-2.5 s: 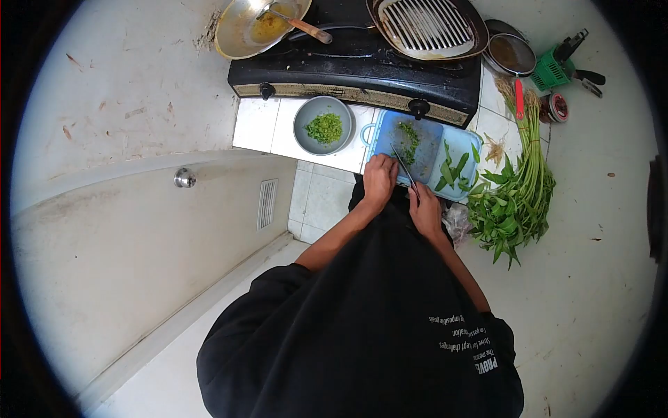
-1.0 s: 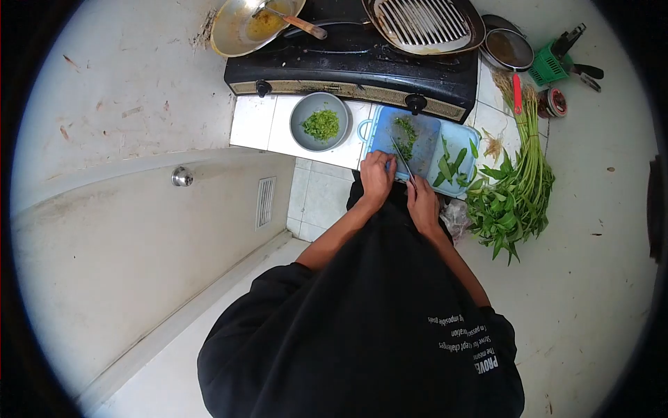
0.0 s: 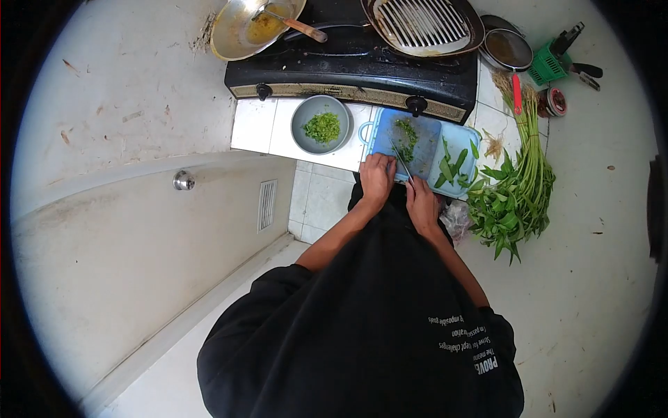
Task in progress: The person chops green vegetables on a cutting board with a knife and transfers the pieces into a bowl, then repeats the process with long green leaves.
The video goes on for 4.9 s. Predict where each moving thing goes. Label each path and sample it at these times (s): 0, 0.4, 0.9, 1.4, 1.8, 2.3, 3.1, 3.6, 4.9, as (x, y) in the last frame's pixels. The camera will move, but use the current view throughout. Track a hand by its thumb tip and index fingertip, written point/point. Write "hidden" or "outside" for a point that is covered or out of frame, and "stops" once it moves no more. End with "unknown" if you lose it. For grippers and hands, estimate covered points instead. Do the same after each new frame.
left hand: (393, 160)/(392, 157) (393, 161)/(392, 158) (392, 161)/(392, 158) (392, 161)/(392, 158) (393, 161)/(391, 159) (392, 161)/(391, 159) (391, 160)/(390, 158) (391, 160)/(391, 156) (379, 152)/(382, 146)
right hand: (409, 181)/(412, 177) (410, 185)/(414, 182) (410, 185)/(413, 180) (410, 187)/(413, 181) (411, 186)/(414, 180) (410, 186)/(412, 181) (409, 188)/(412, 184) (411, 187)/(414, 183) (428, 175)/(429, 171)

